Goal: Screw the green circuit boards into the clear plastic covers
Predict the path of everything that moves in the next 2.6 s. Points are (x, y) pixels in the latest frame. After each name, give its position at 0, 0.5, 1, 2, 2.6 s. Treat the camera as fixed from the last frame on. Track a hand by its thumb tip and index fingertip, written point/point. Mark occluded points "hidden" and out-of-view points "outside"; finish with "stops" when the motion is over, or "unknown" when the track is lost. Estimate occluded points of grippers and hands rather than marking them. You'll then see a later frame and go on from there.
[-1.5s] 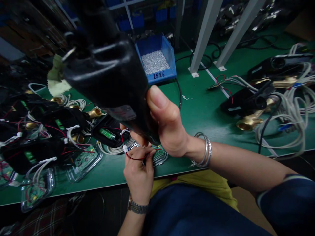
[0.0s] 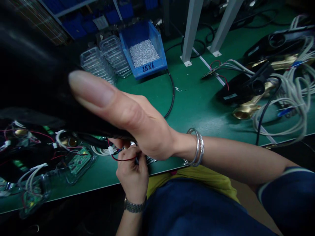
black electric screwdriver: hidden hidden (56, 86) outside hidden
clear plastic cover: (149, 158) (151, 156) (151, 154) (137, 153) (127, 160)
green circuit board with display: hidden (151, 154) (151, 152) (138, 151) (130, 158)
left hand: (142, 153)/(143, 149) (141, 151)/(144, 149) (143, 150)/(143, 149) (135, 158)/(131, 154) (141, 167)/(133, 152)

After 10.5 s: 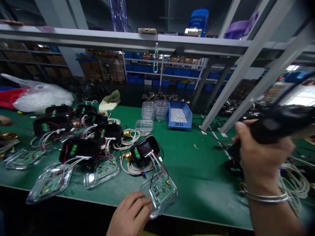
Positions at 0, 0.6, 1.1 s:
black electric screwdriver: (268, 130) (194, 160) hidden
clear plastic cover: (160, 193) (135, 171) (129, 171)
green circuit board with display: (160, 189) (137, 166) (131, 166)
left hand: (147, 212)/(154, 208) (113, 165)/(118, 170) (106, 166)/(113, 172)
right hand: (234, 126)/(238, 124) (183, 160)/(188, 155) (152, 148)/(150, 143)

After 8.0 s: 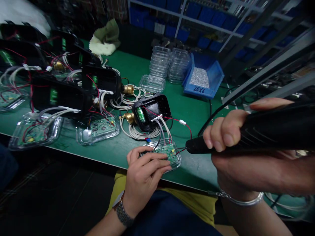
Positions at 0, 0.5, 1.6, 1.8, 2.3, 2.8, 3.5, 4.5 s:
clear plastic cover: (165, 156) (178, 159) (173, 156) (177, 158) (166, 160) (199, 159) (173, 164) (167, 179)
green circuit board with display: (166, 154) (179, 158) (172, 156) (174, 157) (167, 157) (157, 152) (153, 145) (153, 142)
left hand: (169, 165)/(171, 164) (186, 151)/(191, 149) (179, 158)/(176, 151) (180, 154)/(180, 154) (167, 149)/(164, 151) (159, 141)/(154, 141) (154, 137)/(151, 137) (152, 128)/(153, 126)

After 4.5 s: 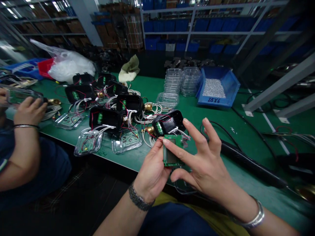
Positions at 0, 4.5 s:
pale green cloth: (129, 69) (240, 184)

